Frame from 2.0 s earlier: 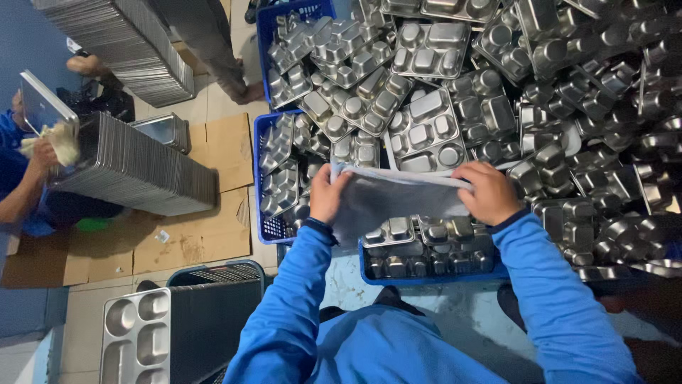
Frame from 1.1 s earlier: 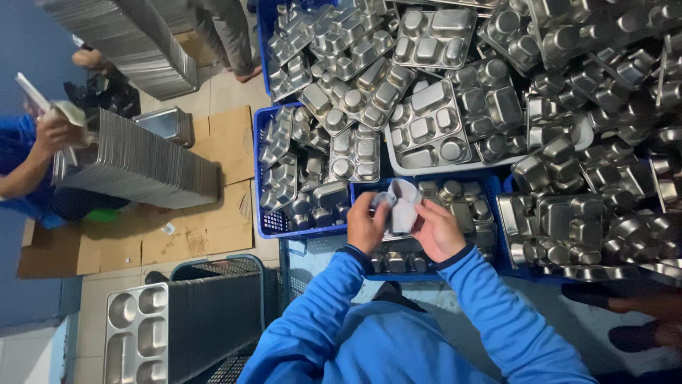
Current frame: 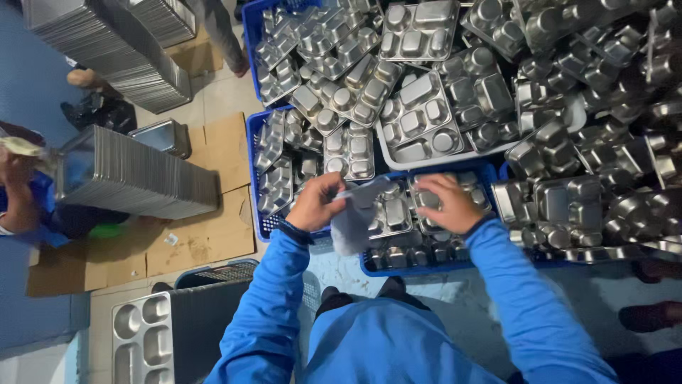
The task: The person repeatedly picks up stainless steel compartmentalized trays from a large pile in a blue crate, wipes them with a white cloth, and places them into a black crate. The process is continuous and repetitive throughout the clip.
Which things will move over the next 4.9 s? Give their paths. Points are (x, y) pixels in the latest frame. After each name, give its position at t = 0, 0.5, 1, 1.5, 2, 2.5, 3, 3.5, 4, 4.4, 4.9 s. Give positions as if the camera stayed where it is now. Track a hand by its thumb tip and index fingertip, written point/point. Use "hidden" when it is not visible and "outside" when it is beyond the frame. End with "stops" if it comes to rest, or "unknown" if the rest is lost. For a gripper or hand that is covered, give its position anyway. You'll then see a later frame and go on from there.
white cloth: (355, 215) (367, 197) (405, 169) (419, 226) (438, 202) (480, 181) (495, 215) (489, 181) (518, 201) (439, 170) (437, 195)
steel compartment tray: (448, 198) (448, 198) (448, 198) (448, 198) (448, 198) (488, 40) (530, 22) hidden hidden hidden (396, 189)
left hand: (344, 203)/(341, 196) (330, 188)/(329, 166) (377, 188)/(377, 173) (393, 232)/(388, 226) (435, 220)/(429, 208) (452, 161)/(436, 158) (418, 222)/(423, 212) (358, 176)/(379, 175) (373, 165)/(405, 166) (409, 157)/(447, 175) (409, 195)/(454, 172)
right hand: (420, 212)/(418, 189) (410, 176)/(410, 166) (420, 180)/(420, 166) (435, 207)/(456, 194) (444, 210)/(440, 207) (493, 191)/(489, 179) (519, 203)/(508, 193) (500, 191)/(484, 188) (505, 197)/(513, 185) (399, 194)/(425, 161) (386, 217)/(419, 194)

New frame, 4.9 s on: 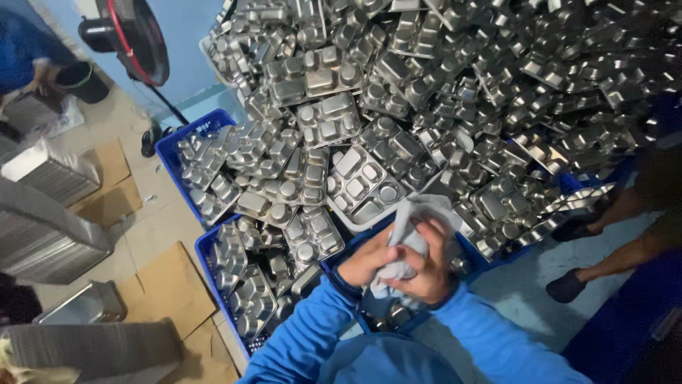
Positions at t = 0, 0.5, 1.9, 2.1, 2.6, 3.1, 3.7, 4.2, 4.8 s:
white cloth: (410, 240) (373, 268) (460, 273) (449, 214) (467, 244) (445, 251) (423, 261) (282, 317) outside
steel compartment tray: (396, 261) (385, 194) (394, 258) (412, 258) (390, 248) (389, 201) (370, 207) (289, 362) outside
left hand: (392, 250)/(412, 216) (377, 244)/(370, 176) (332, 276)/(368, 240) (357, 306)/(397, 254) (325, 279)/(365, 230) (375, 312)/(414, 254) (298, 248)/(314, 230) (250, 377)/(228, 345) outside
right hand: (382, 275)/(399, 246) (367, 286)/(382, 246) (446, 241)/(446, 202) (478, 206)/(461, 185) (449, 193)/(436, 188) (450, 203)/(440, 192) (420, 218)/(421, 216) (295, 339)/(270, 307) outside

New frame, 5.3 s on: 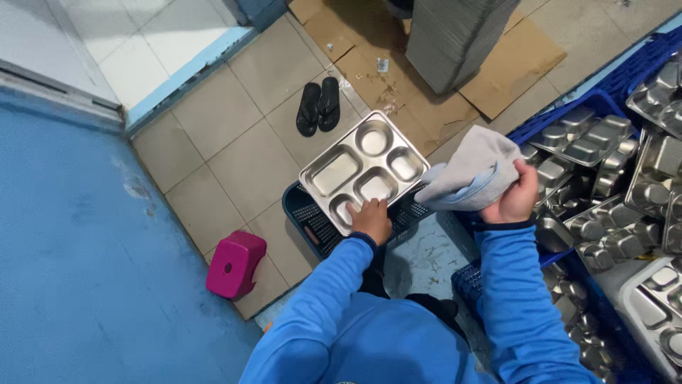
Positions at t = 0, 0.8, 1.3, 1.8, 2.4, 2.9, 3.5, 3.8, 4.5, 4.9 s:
white cloth: (471, 173) (621, 330) (661, 383) (653, 316) outside outside outside outside outside outside
steel compartment tray: (363, 173) (366, 130) (366, 130) (366, 130) (366, 130) (366, 130) (366, 130) hidden hidden hidden
steel compartment tray: hidden (554, 272) (554, 272) (565, 269) (559, 350) (577, 300) (659, 262) outside (656, 294) outside
left hand: (385, 222)/(382, 204) (608, 356)/(632, 346) (635, 358)/(633, 344) (596, 316)/(584, 303) outside/(674, 330) outside outside outside outside outside
right hand: (519, 160)/(496, 139) (627, 370)/(609, 351) (666, 376)/(654, 366) (673, 326)/(652, 322) outside outside outside outside outside outside

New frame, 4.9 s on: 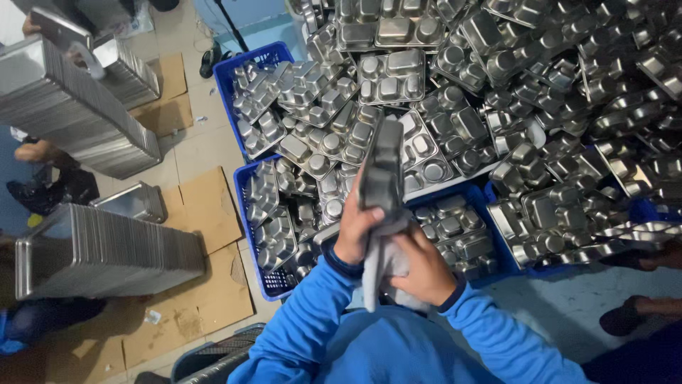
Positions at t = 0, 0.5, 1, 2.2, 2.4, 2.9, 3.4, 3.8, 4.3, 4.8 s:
white cloth: (384, 261) (435, 218) (439, 200) (449, 189) (458, 205) (408, 268) (441, 228) (440, 227) (413, 228) (411, 249)
steel compartment tray: (382, 187) (409, 181) (373, 166) (411, 239) (388, 251) (369, 214) (396, 213) (409, 184) (386, 186) (393, 174)
left hand: (374, 214)/(374, 167) (373, 223)/(397, 189) (328, 219)/(355, 176) (392, 311)/(419, 231) (351, 298)/(380, 229) (316, 233)/(340, 204) (380, 299)/(425, 256) (358, 249)/(347, 198) (347, 209)/(349, 185) (338, 213)/(345, 186)
right hand: (385, 277)/(387, 229) (430, 236)/(427, 216) (422, 209)/(438, 184) (454, 196)/(458, 177) (463, 180)/(449, 180) (435, 197)/(423, 191) (436, 210)/(434, 202) (441, 207)/(439, 204) (391, 287)/(387, 259) (435, 231)/(426, 225)

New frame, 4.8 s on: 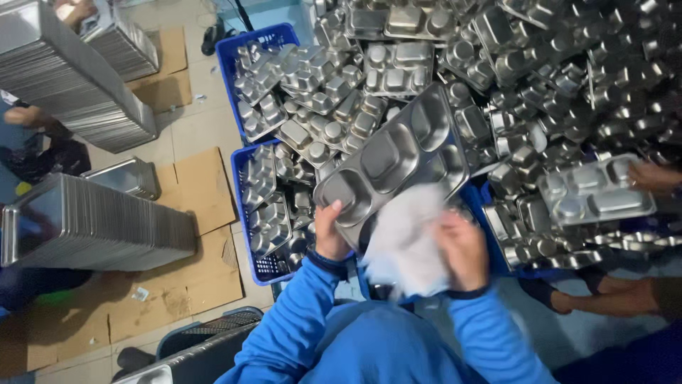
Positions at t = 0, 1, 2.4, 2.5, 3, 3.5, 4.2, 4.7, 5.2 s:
white cloth: (407, 241) (413, 232) (348, 282) (328, 313) (214, 373) (232, 323) (372, 234) (414, 190) (446, 187)
steel compartment tray: (392, 165) (410, 214) (309, 289) (292, 312) (171, 370) (160, 382) stops
left hand: (335, 203)/(343, 176) (381, 240)/(388, 200) (251, 354)/(261, 340) outside/(246, 377) outside (198, 350)/(203, 332) (363, 228)/(362, 222) (426, 224)/(428, 204) (409, 192)/(395, 183)
right hand: (432, 224)/(423, 218) (425, 220)/(416, 209) (326, 254)/(335, 259) (300, 279)/(311, 284) (178, 356)/(188, 346) (232, 297)/(219, 296) (387, 235)/(392, 216) (439, 192)/(430, 194) (447, 186)/(444, 187)

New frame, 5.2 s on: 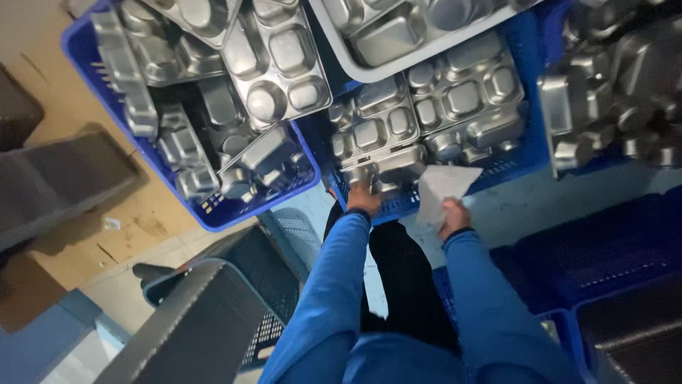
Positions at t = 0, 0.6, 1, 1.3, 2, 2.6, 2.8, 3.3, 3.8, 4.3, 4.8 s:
white cloth: (442, 192) (425, 204) (418, 216) (433, 332) outside outside outside outside outside outside outside
steel compartment tray: (386, 171) (421, 180) (375, 209) (348, 360) outside outside hidden outside outside outside outside
left hand: (387, 195)/(365, 174) (399, 195)/(400, 183) (410, 285)/(390, 216) (322, 377)/(346, 266) outside unknown
right hand: (443, 192)/(439, 189) (416, 206)/(411, 206) (417, 247)/(402, 235) (420, 375)/(436, 320) outside outside outside outside outside outside outside

